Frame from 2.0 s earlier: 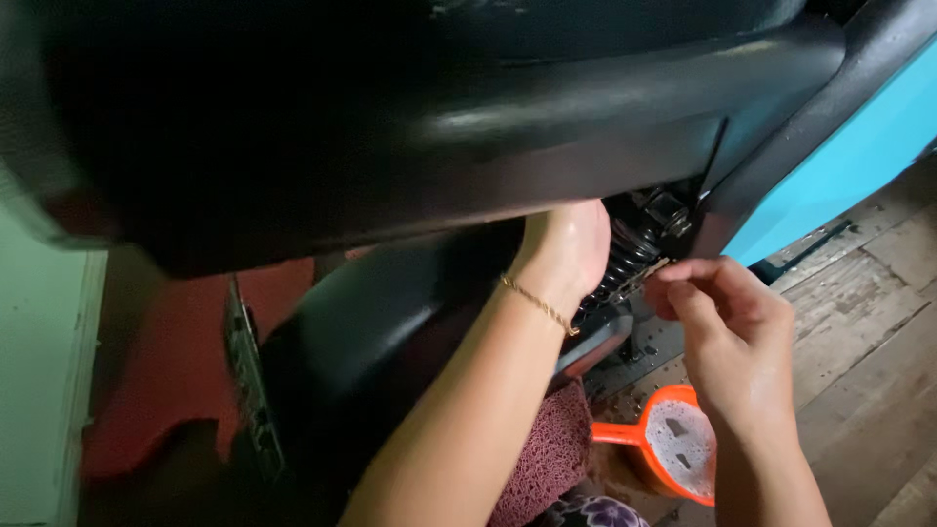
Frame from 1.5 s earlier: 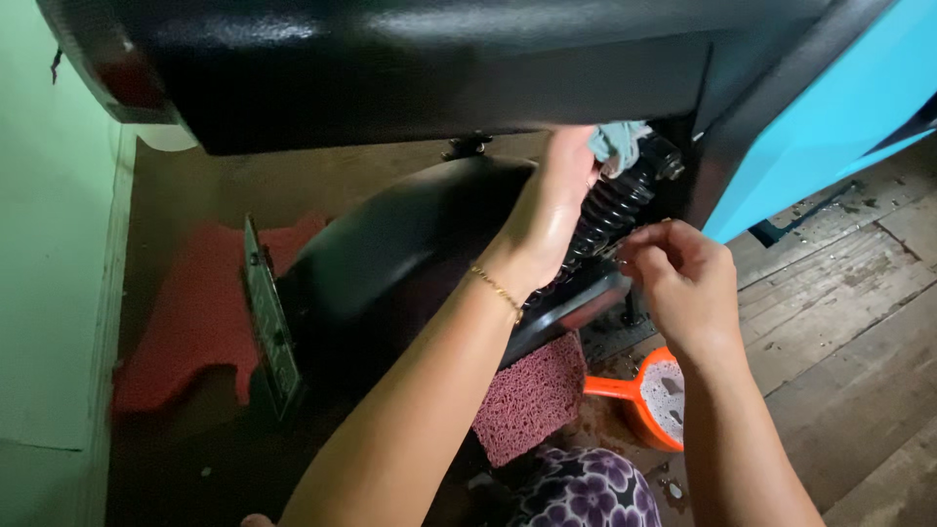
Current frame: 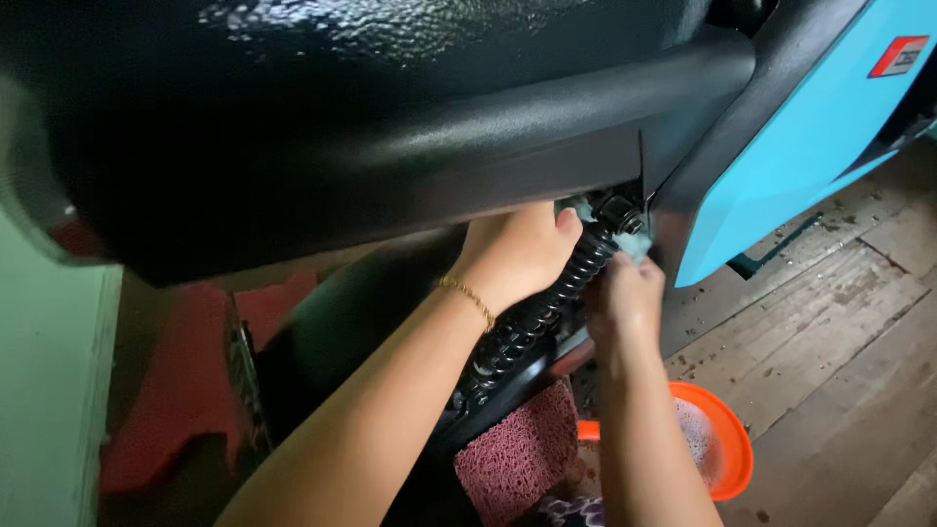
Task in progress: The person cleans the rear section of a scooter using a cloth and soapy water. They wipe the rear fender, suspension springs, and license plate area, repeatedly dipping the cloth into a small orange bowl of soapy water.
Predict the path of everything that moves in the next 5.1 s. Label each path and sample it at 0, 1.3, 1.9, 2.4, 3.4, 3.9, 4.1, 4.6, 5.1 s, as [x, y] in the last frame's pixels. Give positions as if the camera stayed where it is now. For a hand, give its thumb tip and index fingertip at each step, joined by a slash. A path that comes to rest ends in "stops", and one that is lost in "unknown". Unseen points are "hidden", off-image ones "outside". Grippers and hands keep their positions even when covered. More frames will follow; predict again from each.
light blue cloth: [615, 234] [568, 232] [641, 281] [633, 280] [614, 276] [596, 262] [589, 257] [593, 265] [599, 271]
left hand: [569, 211]/[554, 206] [545, 269]/[530, 241] [543, 269]/[528, 232] [537, 270]/[525, 237] [544, 260]/[523, 259] [540, 252]/[524, 256] [542, 253]/[520, 259] [542, 256]/[527, 257] [544, 255]/[530, 261]
right hand: [612, 249]/[604, 252] [579, 265]/[577, 263] [622, 294]/[633, 287] [587, 249]/[590, 247] [609, 285]/[592, 261] [597, 270]/[572, 247] [606, 301]/[592, 275] [609, 302]/[601, 280] [584, 223]/[603, 207]

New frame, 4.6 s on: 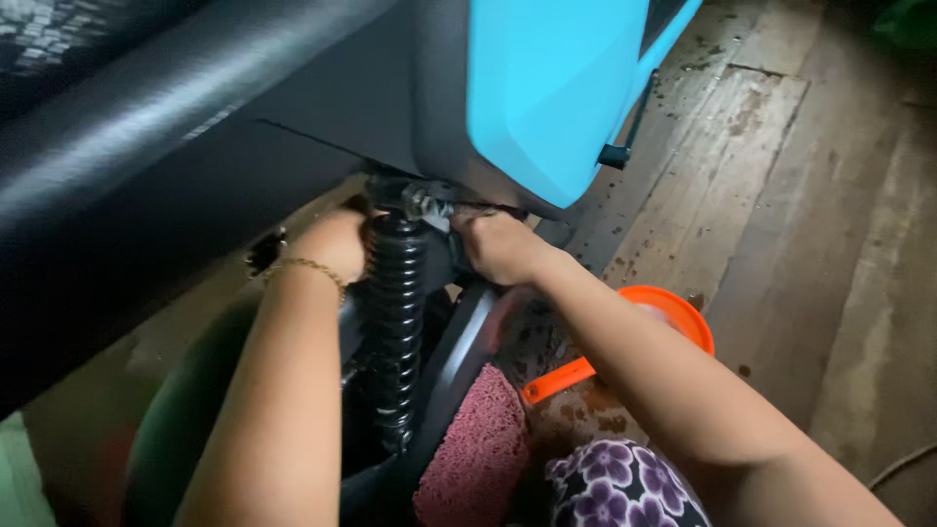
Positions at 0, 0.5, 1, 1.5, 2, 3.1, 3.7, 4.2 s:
light blue cloth: [441, 218] [439, 224] [437, 232] [435, 241] [452, 230] [624, 342] [630, 338] [647, 297]
left hand: [377, 238]/[371, 244] [376, 237]/[374, 247] [372, 217]/[374, 226] [367, 214]/[372, 221] [358, 206]/[368, 211] [623, 341]/[613, 338] [607, 341]/[607, 337] [624, 320]/[628, 310]
right hand: [472, 246]/[457, 228] [420, 179]/[435, 153] [457, 228]/[450, 211] [440, 311]/[426, 247] [446, 266]/[453, 255] [626, 349]/[605, 332] [627, 330]/[619, 319] [649, 277]/[637, 272]

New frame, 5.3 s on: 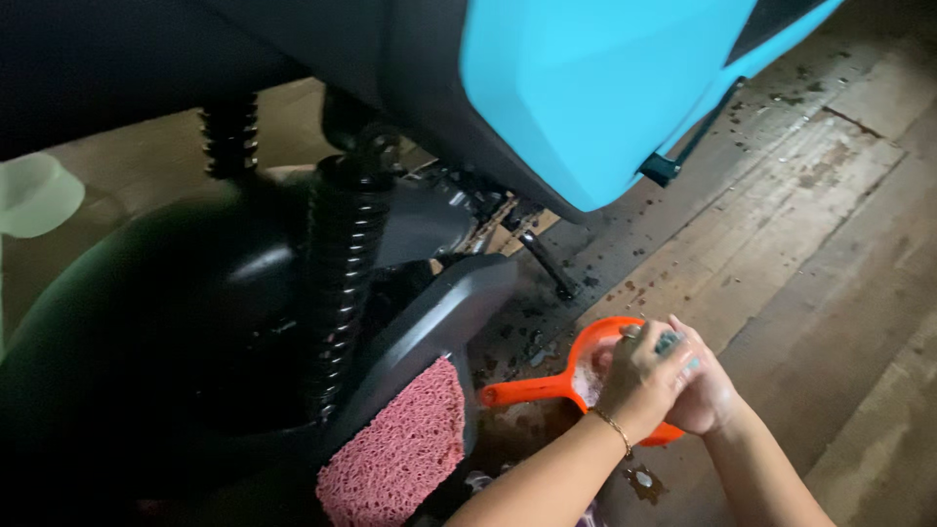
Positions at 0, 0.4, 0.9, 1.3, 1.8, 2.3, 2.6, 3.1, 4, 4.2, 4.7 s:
light blue cloth: [660, 344] [632, 338] [628, 351] [624, 367] [613, 402] [146, 171] [99, 266] [208, 159] [269, 207] [146, 170] outside
left hand: [697, 366]/[691, 351] [687, 369]/[670, 364] [683, 342]/[657, 361] [652, 326]/[643, 359] [610, 368]/[605, 313] outside outside outside outside/[8, 184] outside outside
right hand: [672, 318]/[625, 332] [670, 340]/[630, 339] [676, 338]/[639, 342] [660, 347]/[638, 380] [622, 367]/[628, 317] [145, 166]/[161, 98] outside [178, 143]/[241, 125] [199, 138]/[260, 141] [82, 238]/[104, 174] [18, 456]/outside

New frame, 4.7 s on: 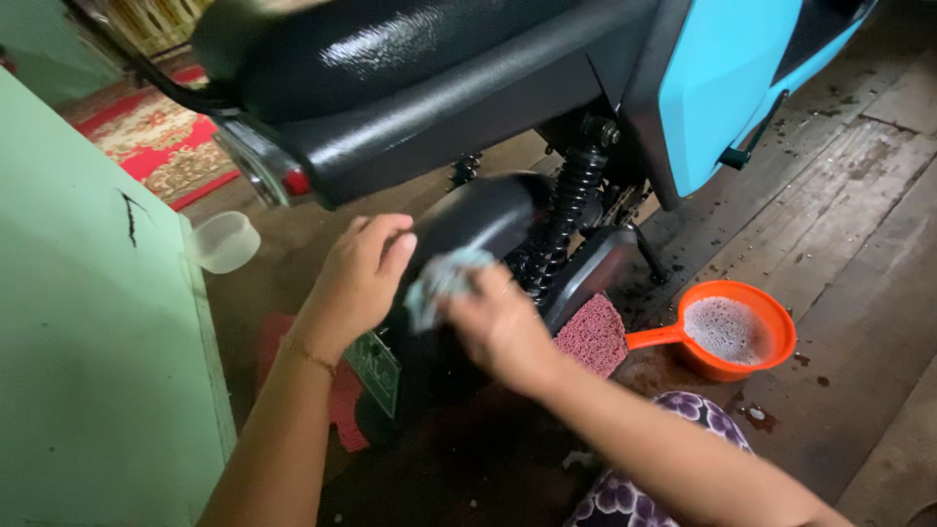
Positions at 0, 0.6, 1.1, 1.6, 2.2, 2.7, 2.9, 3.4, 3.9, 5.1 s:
light blue cloth: [444, 285] [434, 231] [508, 161] [498, 236] [499, 223] [518, 166] [503, 176] [452, 304] [471, 262] [467, 181]
left hand: [414, 237]/[410, 219] [493, 273]/[481, 246] [535, 197]/[531, 196] [498, 286]/[509, 261] [505, 259]/[524, 245] [539, 191]/[545, 174] [531, 213]/[541, 195] [457, 343]/[458, 329] [453, 285]/[449, 250] [403, 224]/[396, 207]
right hand: [463, 314]/[435, 285] [555, 210]/[550, 209] [575, 207]/[595, 194] [592, 186]/[577, 192] [585, 185]/[572, 204] [591, 184]/[581, 185] [605, 181]/[613, 172] [573, 217]/[563, 216] [507, 266]/[504, 233] [469, 173]/[475, 158]

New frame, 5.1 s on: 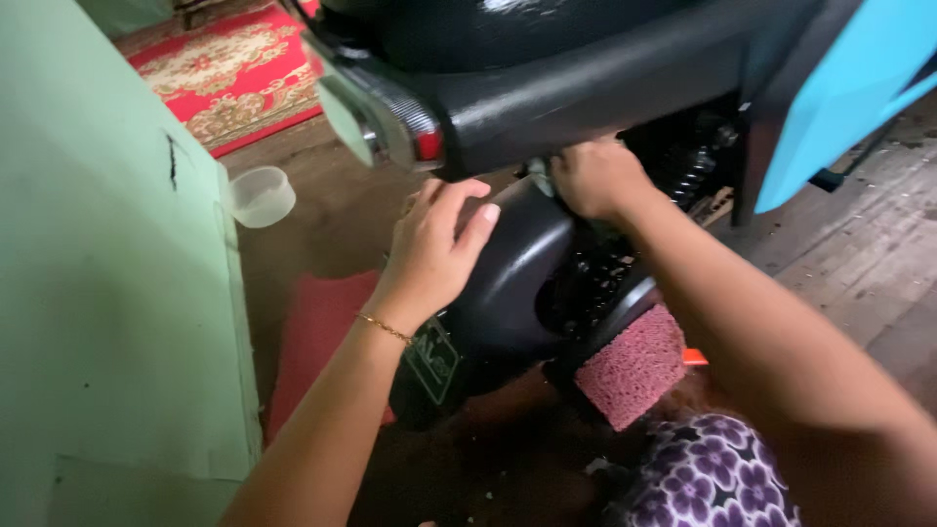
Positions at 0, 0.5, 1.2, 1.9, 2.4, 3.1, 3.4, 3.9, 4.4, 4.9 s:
light blue cloth: [545, 174] [485, 322] [495, 240] [543, 218] [567, 207] [483, 305] [500, 275] [529, 225] [566, 325] [578, 177]
left hand: [489, 210]/[482, 190] [507, 197]/[498, 185] [482, 185]/[483, 183] [497, 193]/[494, 184] [500, 225]/[487, 195] [504, 199]/[493, 186] [514, 214]/[498, 188] [499, 203]/[484, 184] [520, 260]/[493, 200] [516, 282]/[495, 199]
right hand: [550, 166]/[557, 151] [480, 364]/[450, 329] [490, 292]/[468, 257] [504, 234]/[511, 215] [561, 165]/[555, 157] [478, 339]/[466, 298] [576, 151]/[589, 128] [502, 300]/[503, 248] [592, 339]/[575, 296] [563, 137]/[561, 122]

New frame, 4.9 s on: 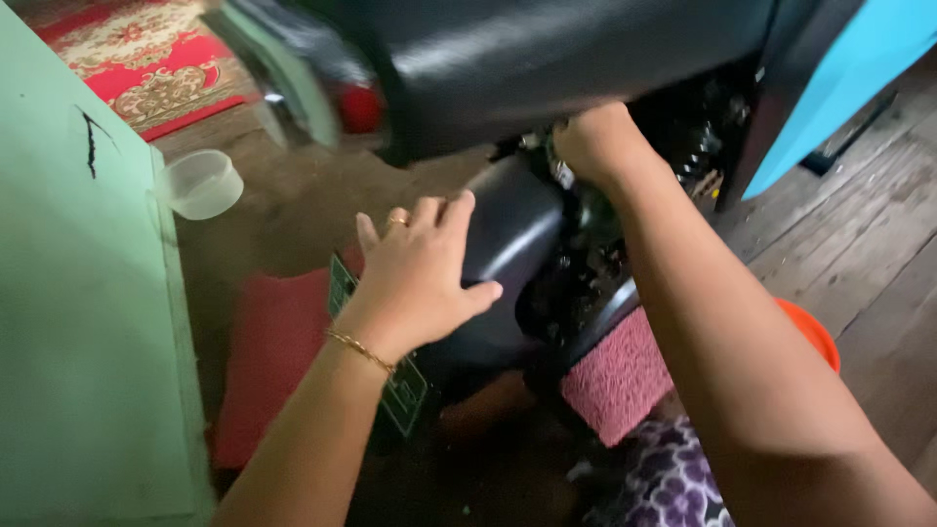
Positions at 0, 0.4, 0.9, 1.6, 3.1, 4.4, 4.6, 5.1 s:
light blue cloth: [561, 165] [546, 163] [527, 160] [525, 157] [434, 249] [436, 321] [403, 260] [412, 268]
left hand: [492, 292]/[466, 194] [493, 306]/[437, 178] [495, 303]/[441, 215] [502, 299]/[453, 228] [273, 272]/[308, 248] [446, 389]/[358, 281] [447, 389]/[359, 283] [442, 386]/[351, 290]
right hand: [544, 119]/[541, 102] [525, 125]/[529, 109] [529, 152]/[535, 130] [539, 165]/[543, 144] [363, 306]/[336, 260] [405, 277]/[386, 256] [415, 294]/[393, 265] [451, 341]/[418, 307]

